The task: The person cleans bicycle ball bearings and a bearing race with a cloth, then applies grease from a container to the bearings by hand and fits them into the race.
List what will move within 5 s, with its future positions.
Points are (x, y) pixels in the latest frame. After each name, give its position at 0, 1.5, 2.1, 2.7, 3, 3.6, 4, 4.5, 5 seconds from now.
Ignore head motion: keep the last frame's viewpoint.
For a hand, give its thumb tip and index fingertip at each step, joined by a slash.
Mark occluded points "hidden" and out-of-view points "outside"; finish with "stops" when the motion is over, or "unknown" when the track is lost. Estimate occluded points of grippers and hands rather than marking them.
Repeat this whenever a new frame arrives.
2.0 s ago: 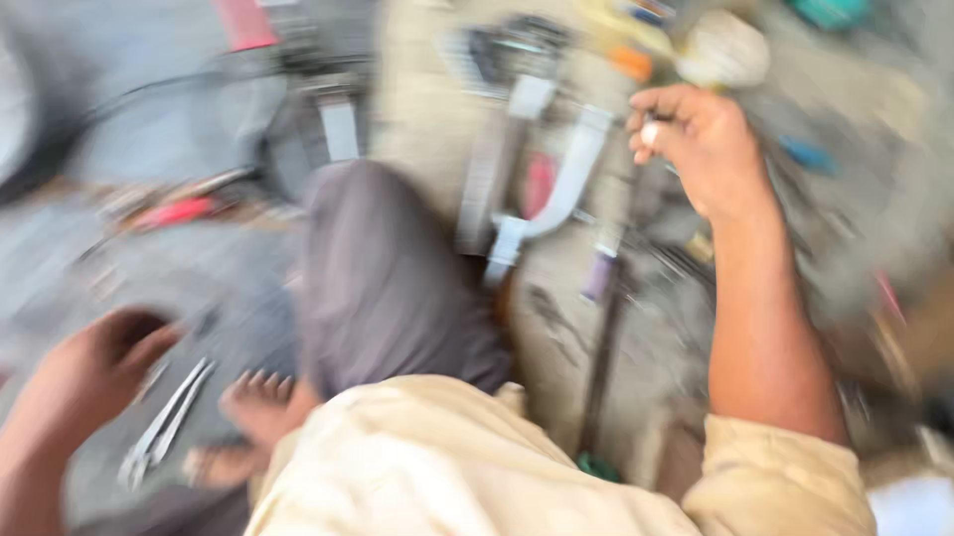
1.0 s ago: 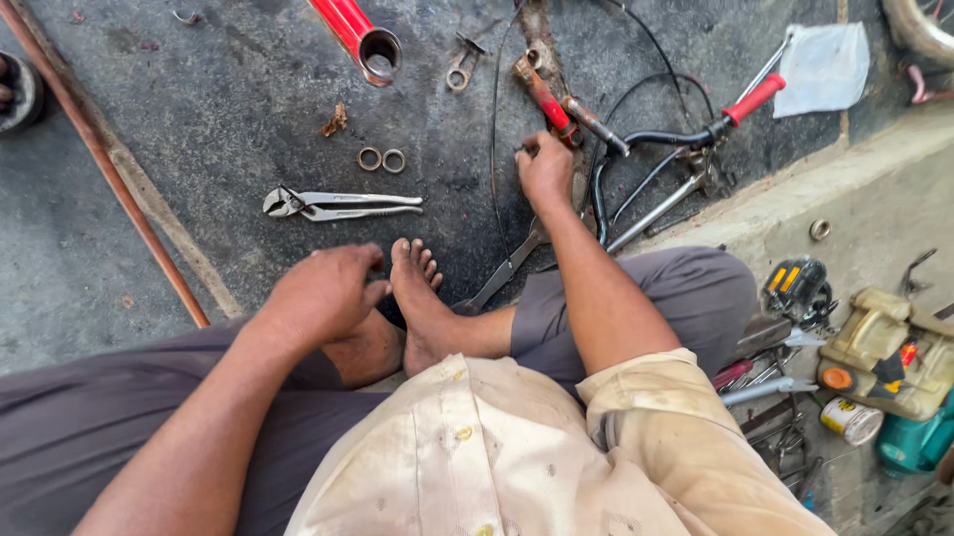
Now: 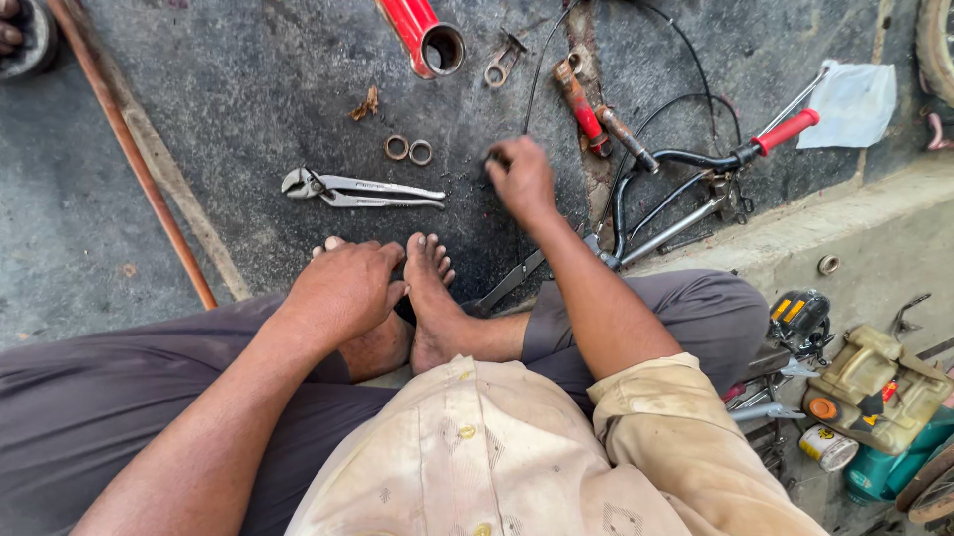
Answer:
brownish steel bearing race ring: (395, 147) (395, 147) (395, 147) (395, 147) (395, 147) (395, 147) (395, 147) (395, 147) (429, 143)
small dark ball bearing cage: (495, 158) (493, 201) (464, 193) (529, 170) (517, 165) (585, 157) (615, 187) (606, 185) (696, 153)
left hand: (401, 290)/(391, 259) (385, 205)/(388, 194) (381, 211)/(387, 197) (375, 219)/(386, 195) (375, 218)/(385, 194) (433, 212)/(431, 186) (488, 260)/(492, 238) (488, 266)/(490, 259) (432, 160)/(429, 137)
right hand: (492, 162)/(497, 150) (491, 200)/(495, 188) (462, 204)/(467, 192) (527, 172)/(532, 166) (512, 169)/(520, 162) (581, 155)/(579, 153) (599, 187)/(598, 180) (593, 184)/(594, 176) (682, 152)/(674, 134)

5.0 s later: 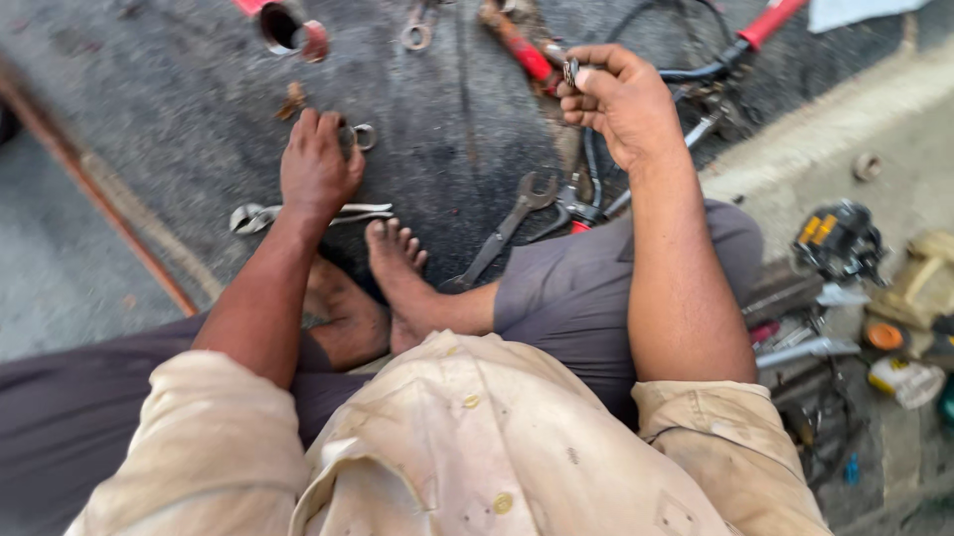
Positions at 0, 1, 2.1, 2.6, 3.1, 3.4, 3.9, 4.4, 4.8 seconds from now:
brownish steel bearing race ring: (343, 137) hidden (704, 270) (702, 310) (734, 329) (770, 365) (882, 479) hidden hidden
grey steel bearing race ring: (364, 137) hidden (694, 257) (701, 296) (725, 317) (755, 353) (847, 466) hidden hidden
small dark ball bearing cage: (571, 71) (736, 228) (752, 266) stops
small white and yellow grease tub: (899, 378) (899, 378) (899, 378) (871, 389) (784, 369) (710, 352) (691, 355) (751, 357) (745, 359)
round white plastic lid: (920, 386) (920, 386) (920, 386) (884, 393) (789, 373) (712, 356) (694, 346) (722, 346) (723, 357)
left hand: (356, 152)/(344, 131) (473, 138)/(478, 136) (689, 252)/(701, 239) (696, 303)/(702, 281) (695, 320)/(726, 292) (749, 352)/(772, 346) (830, 416)/(893, 436) (691, 352)/(734, 320) (670, 349)/(718, 317)
right hand: (582, 75)/(573, 58) (712, 231)/(709, 216) (726, 336)/(779, 338) (874, 392)/(901, 416) unknown

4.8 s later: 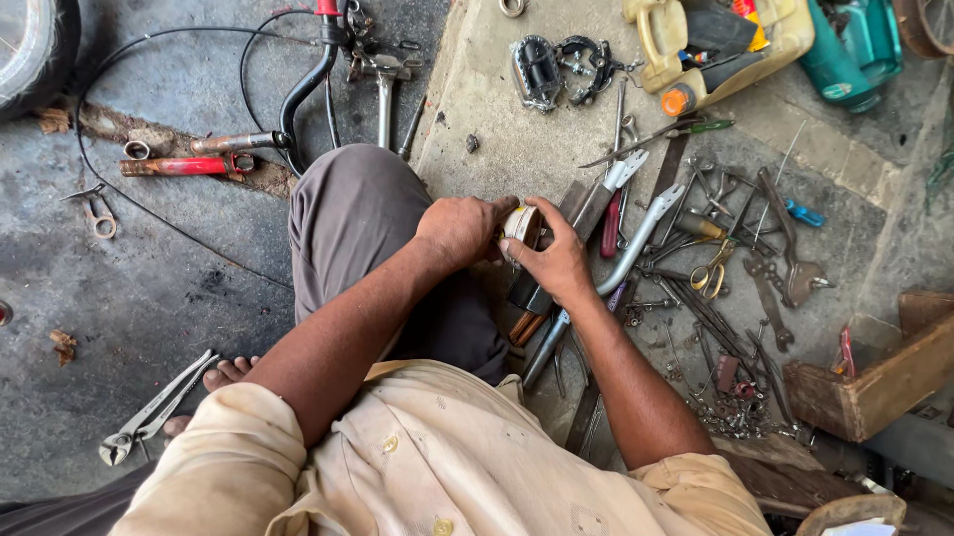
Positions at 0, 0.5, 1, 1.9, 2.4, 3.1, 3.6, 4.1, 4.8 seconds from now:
brownish steel bearing race ring: hidden hidden (424, 217) (363, 220) (333, 263) (272, 349) (279, 352) (261, 354) (260, 372)
round white plastic lid: (528, 229) (562, 180) (568, 154) stops
left hand: (496, 258)/(510, 197) (481, 214)/(483, 206) (422, 209)/(431, 199) (359, 210)/(370, 208) (316, 255)/(324, 264) (212, 314)/(267, 334) (221, 319)/(271, 342) (196, 338)/(253, 342) (201, 380)/(255, 366)
right hand: (506, 246)/(530, 201) (543, 196)/(560, 157) (544, 236)/(527, 209) (533, 225)/(533, 195) (439, 250)/(369, 245) (398, 301)/(278, 356) (438, 363)/(315, 364) (456, 379)/(310, 297) (468, 422)/(364, 243)

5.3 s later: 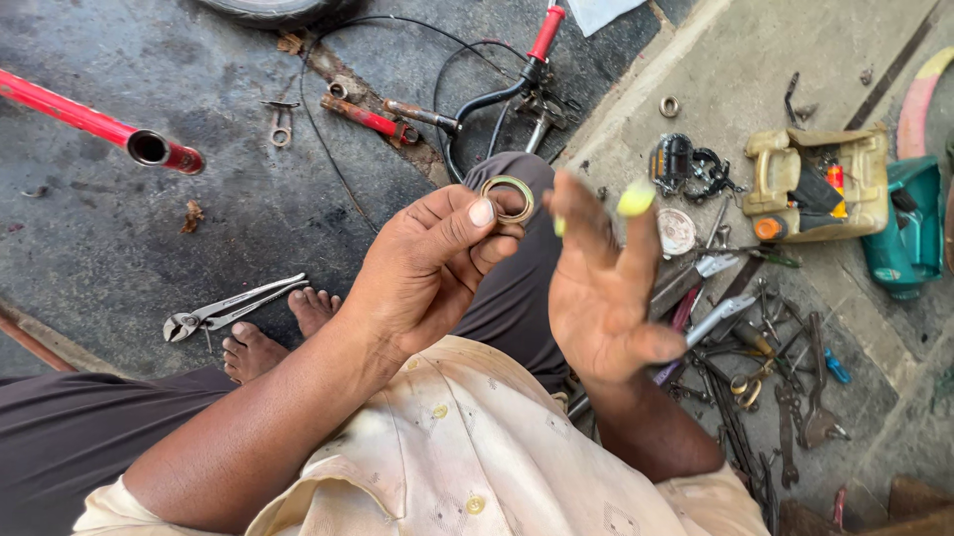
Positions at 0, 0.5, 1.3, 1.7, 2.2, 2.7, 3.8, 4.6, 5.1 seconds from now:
brownish steel bearing race ring: (507, 199) (522, 220) (517, 228) (516, 234) (518, 222) (526, 222) (523, 209) (615, 206) (612, 216)
left hand: (480, 210)/(491, 215) (496, 230)/(496, 233) (495, 222)/(512, 224) (483, 204)/(512, 226) (481, 205)/(504, 220) (491, 223)/(505, 223) (501, 228)/(488, 225) (519, 256)/(521, 239) (564, 211)/(556, 211)
right hand: (675, 344)/(631, 182) (698, 292)/(628, 166) (513, 252)/(625, 157) (605, 349)/(613, 208) (676, 306)/(611, 176) (628, 356)/(628, 216) (595, 367)/(630, 219) (594, 223)/(651, 166) (642, 229)/(671, 184)

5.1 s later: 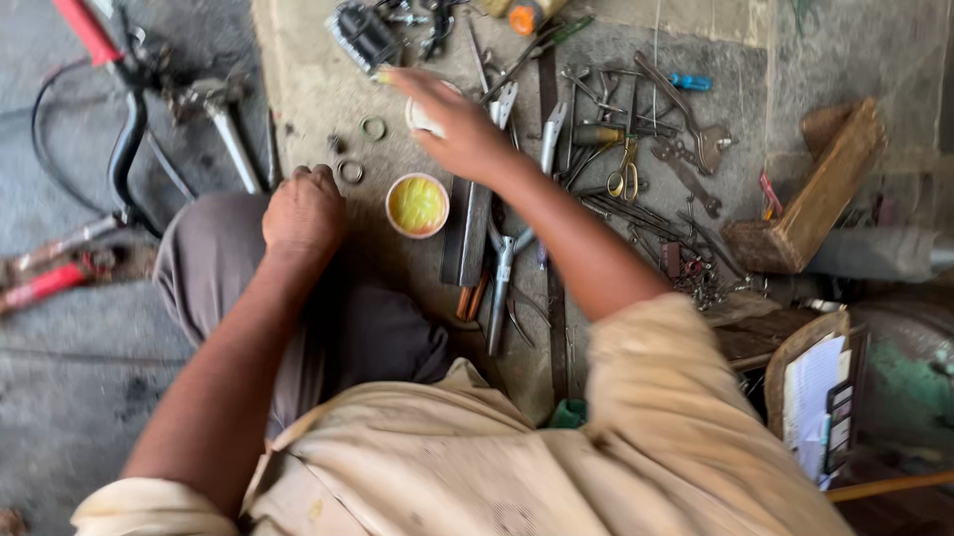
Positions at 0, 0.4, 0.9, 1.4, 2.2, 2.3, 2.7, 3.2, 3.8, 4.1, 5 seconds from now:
grey steel bearing race ring: (350, 171) (366, 187) (341, 190) (242, 329) (205, 418) (206, 419) (169, 424) (149, 435) (115, 436) (138, 441) (172, 400)
left hand: (332, 185)/(330, 188) (359, 180)/(338, 183) (333, 182)/(326, 179) (191, 313)/(247, 320) (143, 399)/(206, 404) (142, 398)/(205, 403) (106, 415)/(173, 405) (98, 451)/(154, 417) (101, 452)/(120, 442) (134, 459)/(143, 455) (223, 421)/(182, 423)
right hand: (420, 138)/(397, 75) (521, 182)/(540, 123) (507, 156)/(470, 117) (376, 372)/(296, 243) (325, 511)/(198, 427) (346, 520)/(209, 443) (391, 393)/(210, 370) (385, 497)/(230, 341) (389, 465)/(219, 303) outside/(241, 325) (203, 402)/(205, 258)

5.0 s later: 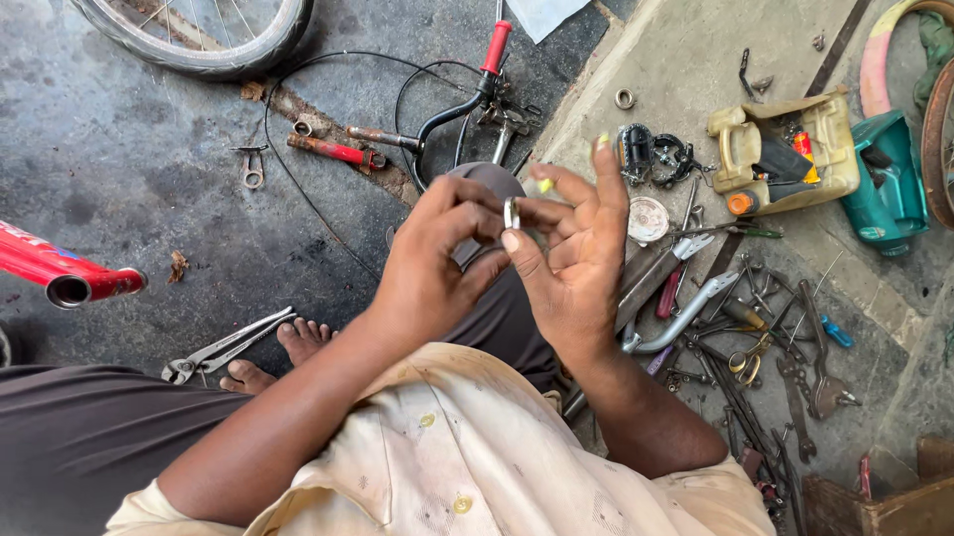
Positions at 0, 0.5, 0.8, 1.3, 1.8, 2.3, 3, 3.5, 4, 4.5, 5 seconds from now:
grey steel bearing race ring: (510, 214) (499, 226) (506, 240) (511, 214) (520, 230) (511, 210) (513, 202) (523, 216) (505, 224) (506, 213) (561, 189)
left hand: (507, 252)/(497, 233) (464, 208)/(498, 219) (470, 216)/(505, 230) (479, 214)/(500, 215) (485, 224)/(504, 227) (483, 222)/(480, 224) (496, 227)/(483, 227) (503, 245)/(507, 233) (467, 204)/(496, 214) (469, 201)/(490, 210) (561, 185)/(554, 194)
right hand: (513, 231)/(604, 148) (607, 322)/(589, 186) (663, 296)/(614, 173) (636, 356)/(639, 196) (689, 277)/(624, 163) (623, 356)/(632, 197) (628, 351)/(626, 209) (518, 244)/(630, 155) (587, 342)/(600, 201) (649, 303)/(595, 181) (738, 267)/(732, 229)

